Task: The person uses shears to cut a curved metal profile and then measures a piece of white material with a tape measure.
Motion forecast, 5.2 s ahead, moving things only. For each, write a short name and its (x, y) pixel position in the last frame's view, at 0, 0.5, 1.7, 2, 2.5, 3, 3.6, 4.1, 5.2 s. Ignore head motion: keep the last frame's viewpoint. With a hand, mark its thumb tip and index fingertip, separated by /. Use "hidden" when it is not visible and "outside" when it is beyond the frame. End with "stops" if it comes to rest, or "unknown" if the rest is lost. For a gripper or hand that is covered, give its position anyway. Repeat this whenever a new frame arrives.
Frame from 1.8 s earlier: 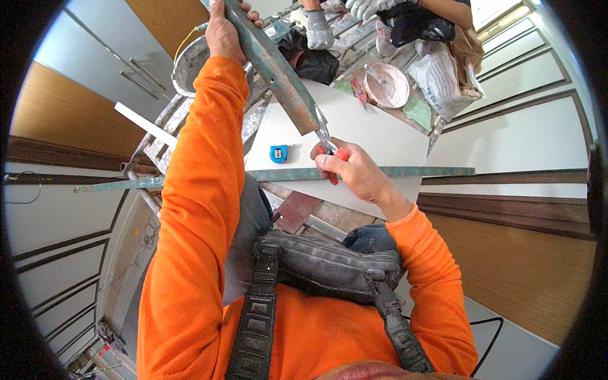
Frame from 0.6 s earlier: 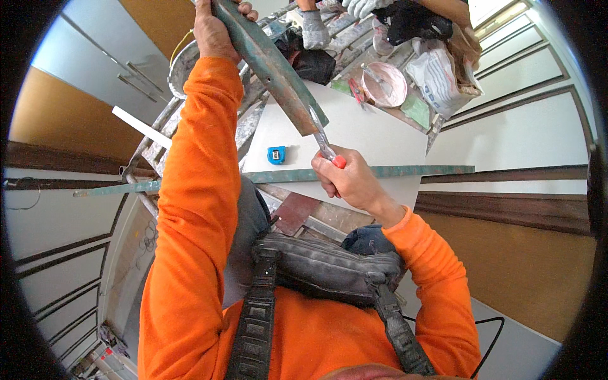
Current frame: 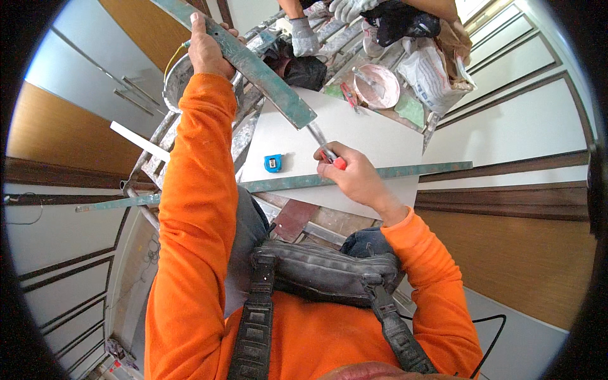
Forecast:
rusty green square metal tube: (242, 59) (256, 66) (253, 68) (253, 66) (264, 61) (241, 56) (260, 60) (260, 62) (263, 57)
red-handled metal shears: (327, 150) (324, 149) (317, 158) (318, 154) (320, 143) (338, 144) (326, 146) (321, 151) (326, 146)
left hand: (196, 17)/(218, 21) (199, 6)/(225, 7) outside (185, 0)/outside (210, 6)/(228, 17) (176, 13)/(207, 8) (196, 1)/(228, 0) outside outside
right hand: (320, 166)/(320, 159) (315, 167)/(309, 164) (307, 170)/(311, 181) (308, 170)/(313, 179) (320, 160)/(324, 140) (330, 159)/(326, 141) (319, 161)/(309, 156) (310, 163)/(307, 167) (311, 158)/(317, 164)

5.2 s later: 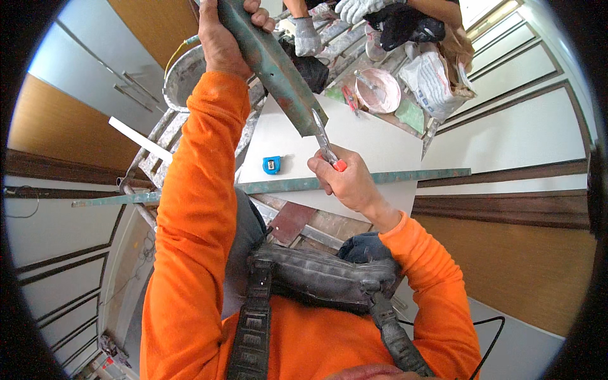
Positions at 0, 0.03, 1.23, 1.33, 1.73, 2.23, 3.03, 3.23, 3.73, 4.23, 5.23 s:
rusty green square metal tube: (267, 57) (268, 56) (272, 60) (272, 60) (272, 62) (271, 62) (273, 62) (273, 62) (254, 46) (231, 27) (251, 36)
red-handled metal shears: (327, 150) (327, 150) (326, 149) (325, 150) (325, 149) (325, 148) (323, 155) (323, 156) (313, 158) (349, 144) (358, 130)
left hand: outside outside (209, 3)/(249, 6) (207, 4)/(248, 7) (208, 7)/(250, 11) (210, 7)/(249, 12) (212, 1)/(249, 4) outside/(250, 2) (213, 11)/(258, 13) (227, 7)/(236, 19) (232, 10)/(238, 11)
right hand: (312, 161)/(317, 168) (314, 160)/(319, 167) (313, 169)/(304, 158) (314, 170)/(303, 157) (316, 170)/(303, 157) (315, 165)/(303, 159) (310, 166)/(308, 177) (308, 166)/(310, 179) (305, 178)/(299, 179) (338, 158)/(335, 155) (344, 142)/(339, 133)

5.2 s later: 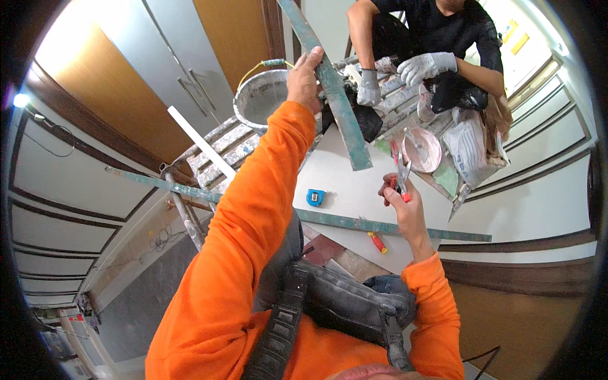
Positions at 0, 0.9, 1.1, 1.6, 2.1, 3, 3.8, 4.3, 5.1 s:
rusty green square metal tube: (329, 78) (322, 90) (313, 85) (310, 87) (320, 90) (323, 92) (336, 107) (328, 103) (311, 92)
red-handled metal shears: (402, 181) (390, 185) (388, 170) (381, 177) (372, 179) (383, 175) (363, 190) (360, 176) (394, 159)
left hand: (318, 50)/(321, 53) (321, 50)/(319, 44) (299, 43)/(312, 44) (286, 41)/(307, 46) (316, 44)/(318, 49) (313, 49)/(311, 50) (357, 60)/(343, 37) (342, 51)/(333, 29) (311, 59)/(313, 67)
right hand: (388, 190)/(385, 181) (387, 192)/(396, 165) (383, 180)/(394, 154) (381, 183)/(397, 163) (374, 189)/(383, 174) (393, 170)/(399, 157) (365, 201)/(372, 192) (365, 189)/(372, 179) (386, 160)/(399, 145)

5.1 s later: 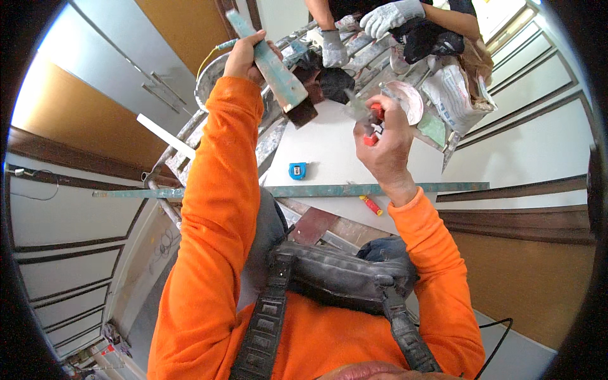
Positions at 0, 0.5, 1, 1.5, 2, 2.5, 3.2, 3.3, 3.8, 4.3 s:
rusty green square metal tube: (269, 65) (265, 54) (260, 54) (279, 60) (281, 65) (289, 68) (272, 51) (272, 51) (278, 53) (265, 51)
red-handled metal shears: (367, 118) (384, 71) (378, 113) (374, 120) (355, 137) (351, 138) (408, 124) (355, 62) (345, 35) (360, 51)
left hand: (262, 32)/(265, 39) (254, 24)/(258, 33) (252, 15)/(239, 18) (256, 17)/(256, 20) (271, 16)/(263, 11) (291, 13)/(278, 1) (262, 17)/(267, 28) (268, 21)/(270, 31) (268, 22)/(278, 29) (246, 20)/(246, 26)
right hand: (359, 120)/(370, 101) (365, 71)/(386, 56) (372, 121)/(383, 97) (378, 117)/(389, 99) (364, 143)/(367, 129) (363, 147)/(360, 133) (376, 87)/(403, 65) (363, 59)/(376, 36) (363, 36)/(360, 14) (371, 52)/(377, 40)

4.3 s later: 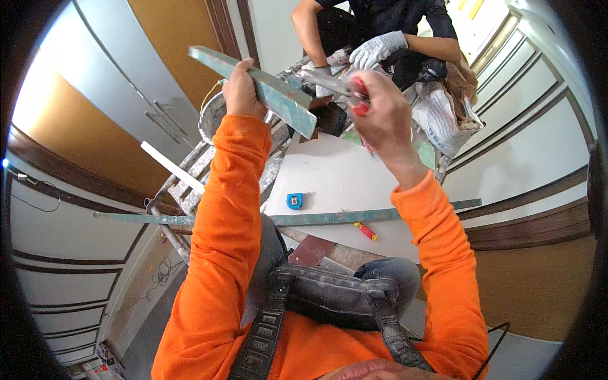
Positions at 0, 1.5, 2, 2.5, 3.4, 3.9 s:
rusty green square metal tube: (266, 89) (254, 75) (252, 81) (261, 83) (253, 91) (263, 80)
red-handled metal shears: (348, 90) (368, 146) (359, 153) (346, 150) (340, 157) (355, 148)
left hand: (250, 60)/(249, 64) (230, 53)/(261, 48) (237, 62)/(266, 41) (240, 54)/(274, 44) (230, 59)/(256, 47) (220, 66)/(257, 54)
right hand: (357, 91)/(362, 79) (364, 150)/(372, 132) (356, 155)/(365, 136) (327, 168)/(332, 155) (324, 169)/(331, 152) (332, 155)/(340, 147)

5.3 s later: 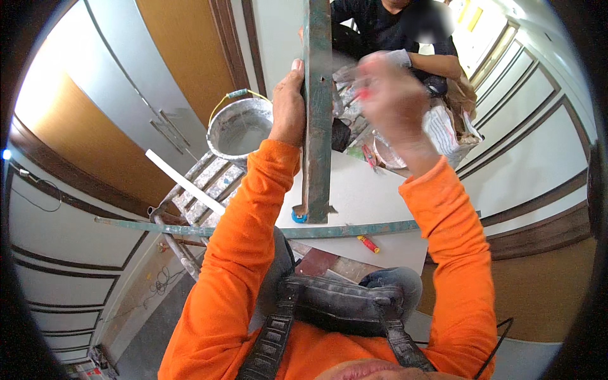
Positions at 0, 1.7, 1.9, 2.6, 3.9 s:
rusty green square metal tube: (318, 90) (299, 115) (293, 114) (308, 107) (321, 108)
red-handled metal shears: (353, 76) (394, 155) (394, 156) (367, 111) (357, 126)
left hand: (292, 62)/(322, 82) (289, 66)/(294, 65) (274, 61)/(295, 61) (286, 61)/(313, 64) (287, 60)/(317, 68)
right hand: (358, 76)/(370, 67) (383, 160)/(390, 152) (387, 157)/(392, 148) (361, 120)/(373, 118) (359, 129)/(372, 134)

